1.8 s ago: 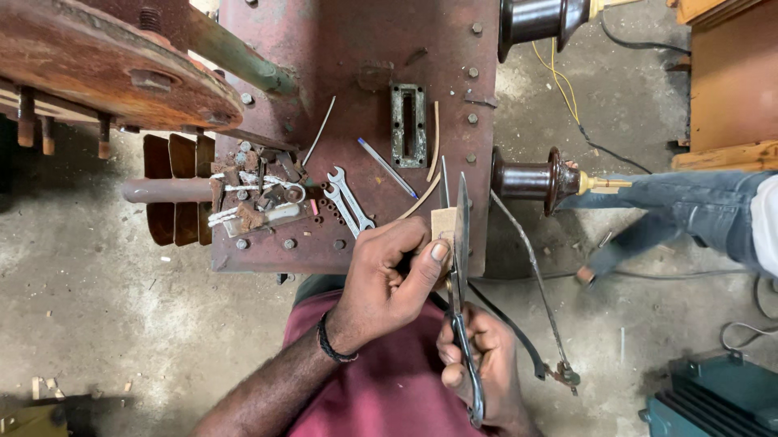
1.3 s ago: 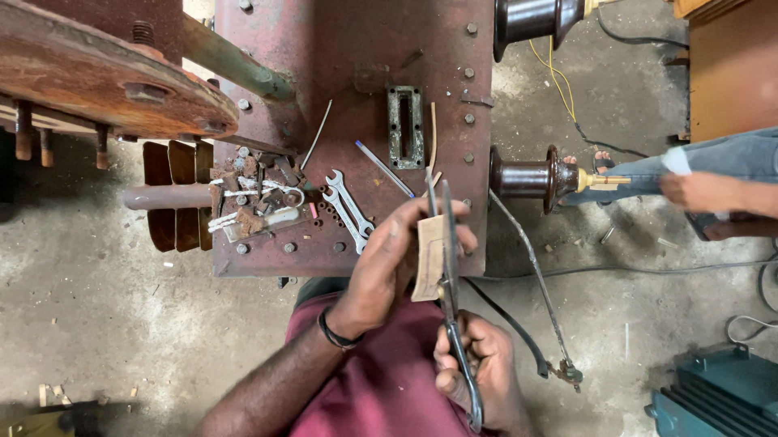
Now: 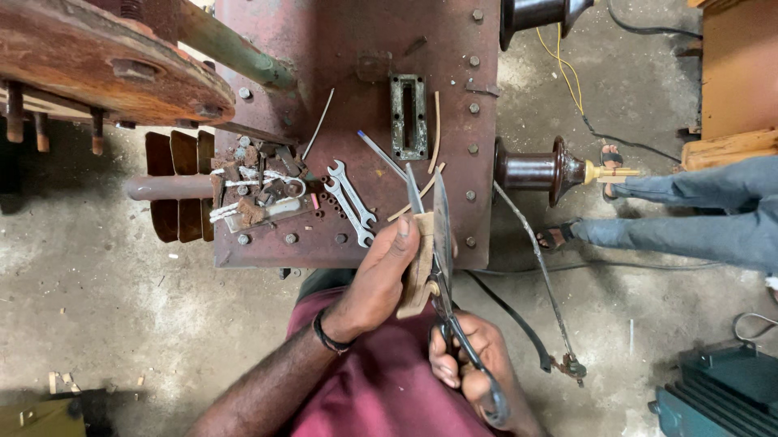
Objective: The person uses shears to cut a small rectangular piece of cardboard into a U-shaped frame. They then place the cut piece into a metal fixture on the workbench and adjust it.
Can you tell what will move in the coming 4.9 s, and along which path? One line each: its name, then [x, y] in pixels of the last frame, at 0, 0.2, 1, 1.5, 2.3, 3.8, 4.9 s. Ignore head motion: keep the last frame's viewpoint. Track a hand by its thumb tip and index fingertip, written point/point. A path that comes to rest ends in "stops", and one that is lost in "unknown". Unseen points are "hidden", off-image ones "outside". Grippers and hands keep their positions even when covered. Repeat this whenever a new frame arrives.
large metal shears with black handles: [440, 293] [439, 293] [425, 294] [424, 292] [439, 305] [434, 316] [449, 317]
small rectangular cardboard piece: [418, 263] [418, 254] [400, 259] [406, 251] [403, 268] [399, 289] [400, 292]
left hand: [405, 221]/[444, 249] [409, 225]/[420, 264] [381, 234]/[410, 257] [388, 233]/[429, 254] [385, 239]/[424, 269] [390, 264]/[419, 280] [401, 260]/[405, 296]
right hand: [482, 383]/[439, 349] [490, 388]/[438, 350] [500, 377]/[430, 342] [448, 391]/[416, 319] [474, 395]/[459, 358] [467, 341]/[455, 367] [536, 376]/[489, 371]

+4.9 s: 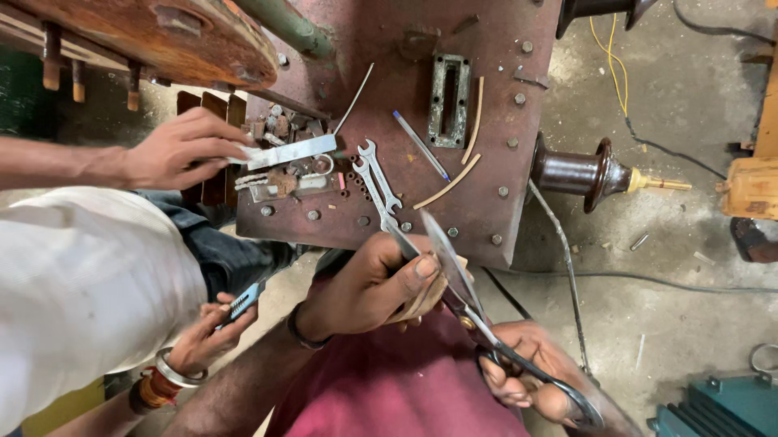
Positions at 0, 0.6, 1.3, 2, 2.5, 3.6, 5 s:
large metal shears with black handles: [470, 320] [478, 289] [473, 301] [493, 319] [492, 326] [494, 318] [472, 270]
small rectangular cardboard piece: [428, 291] [456, 239] [444, 254] [453, 277] [441, 281] [442, 278] [416, 191]
left hand: [433, 259]/[432, 296] [454, 252]/[432, 257] [437, 259]/[422, 279] [440, 277]/[423, 294] [438, 288]/[411, 298] [437, 285]/[413, 294] [423, 243]/[435, 205]
right hand: [558, 396]/[504, 380] [526, 361]/[478, 351] [507, 354]/[486, 359] [572, 416]/[516, 376] [605, 419]/[498, 366] [589, 420]/[497, 336] [502, 339]/[468, 338]

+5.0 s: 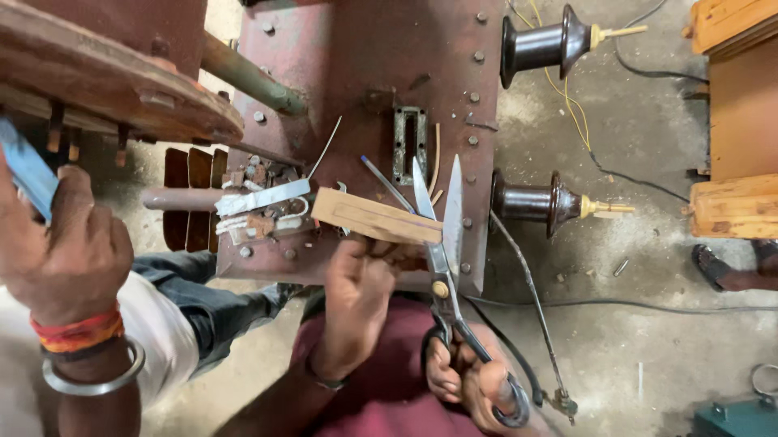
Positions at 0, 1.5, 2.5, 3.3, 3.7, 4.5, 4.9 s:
large metal shears with black handles: [444, 291] [487, 340] [468, 337] [446, 334] [442, 343] [478, 323] [472, 318]
small rectangular cardboard piece: [377, 218] [400, 295] [404, 258] [369, 246] [373, 253] [411, 234] [410, 233]
left hand: [385, 264]/[395, 229] [446, 315]/[450, 316] [444, 299]/[438, 308] [396, 296]/[382, 302] [392, 302]/[374, 309] [429, 275]/[423, 284] [431, 271]/[424, 280]
right hand: [474, 355]/[446, 359] [566, 423]/[506, 385] [529, 425]/[470, 382] [446, 411]/[465, 383] outside/[462, 389] [486, 400]/[500, 377] [504, 405]/[487, 370]

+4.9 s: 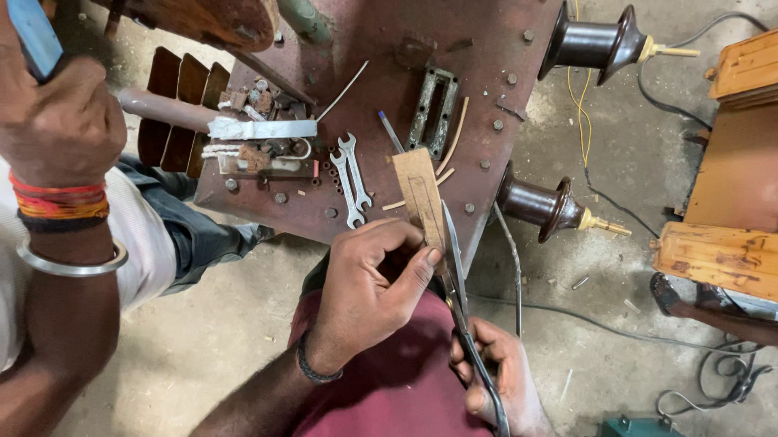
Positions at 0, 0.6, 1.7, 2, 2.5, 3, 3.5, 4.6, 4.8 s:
large metal shears with black handles: [457, 306] [465, 305] [470, 300] [468, 305] [466, 304] [460, 309] [446, 293] [466, 298] [462, 298]
small rectangular cardboard piece: [423, 206] [420, 211] [419, 219] [415, 225] [414, 231] [410, 239] [403, 230] [424, 252] [414, 254]
left hand: [436, 250]/[427, 259] [437, 252]/[429, 260] [435, 262]/[430, 266] [431, 269]/[422, 274] [432, 277]/[423, 278] [416, 258]/[396, 265] [407, 245]/[396, 248] [432, 268]/[426, 267] [424, 266]/[420, 268]
right hand: [478, 397]/[459, 358] [457, 385]/[473, 359] [462, 378]/[480, 354] [474, 397]/[480, 351] [461, 387]/[480, 352] [451, 382]/[465, 353] [461, 370]/[451, 331] [498, 386]/[474, 333] [485, 389]/[473, 337]

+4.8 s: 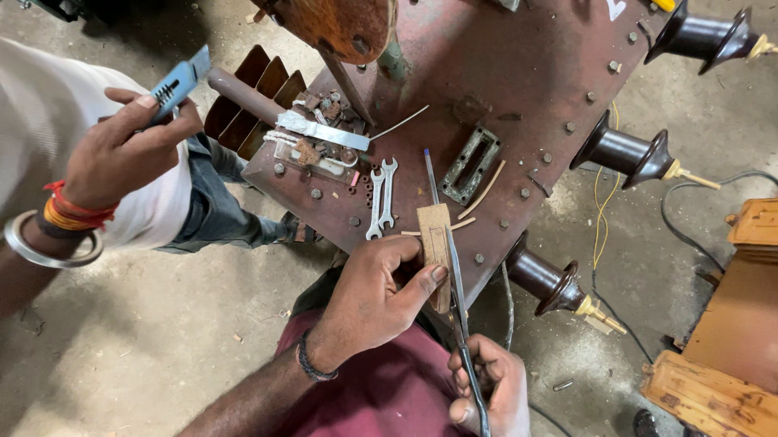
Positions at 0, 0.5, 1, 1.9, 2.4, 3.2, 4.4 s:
small rectangular cardboard piece: [436, 256] [432, 254] [432, 254] [434, 255] [436, 262] [436, 270] [436, 274]
left hand: [442, 268]/[437, 271] [436, 264]/[421, 273] [431, 266]/[430, 264] [435, 256]/[426, 263] [439, 263]/[435, 267] [438, 273]/[414, 284] [439, 267]/[434, 264]
right hand: [457, 413]/[456, 369] [438, 392]/[452, 375] [465, 400]/[465, 360] [442, 385]/[462, 363] [447, 389]/[463, 361] [460, 398]/[459, 354] [452, 395]/[456, 357]

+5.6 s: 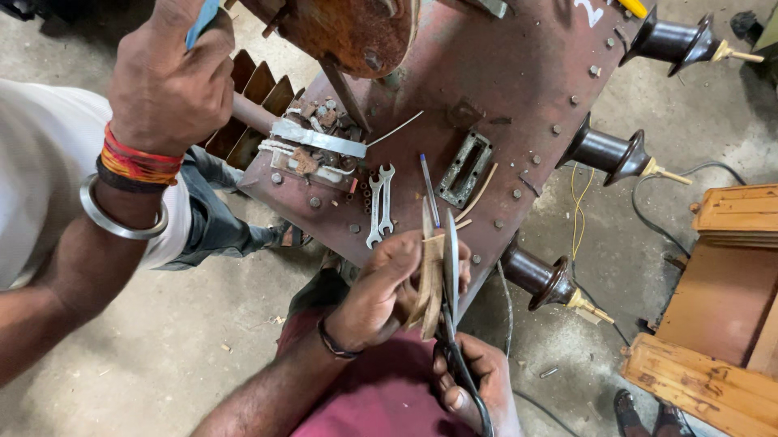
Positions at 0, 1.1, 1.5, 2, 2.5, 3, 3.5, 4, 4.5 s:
large metal shears with black handles: [447, 320] [442, 325] [440, 320] [451, 313] [452, 320] [445, 318] [444, 320] [433, 328] [433, 329]
small rectangular cardboard piece: [430, 283] [426, 297] [423, 297] [443, 282] [434, 280] [430, 281] [418, 298] [402, 305] [412, 304]
left hand: [406, 245]/[457, 255] [407, 258]/[451, 273] [418, 255]/[461, 287] [435, 294]/[436, 274] [425, 293]/[407, 299] [417, 294]/[414, 300] [409, 260]/[445, 261] [412, 259]/[443, 290] [413, 277]/[430, 292]
right hand: [451, 399]/[441, 370] [448, 406]/[435, 377] [496, 399]/[426, 358] [503, 384]/[431, 360] [529, 408]/[443, 361] [526, 401]/[437, 374] [519, 402]/[442, 379] [516, 407]/[431, 378] [503, 409]/[422, 371]

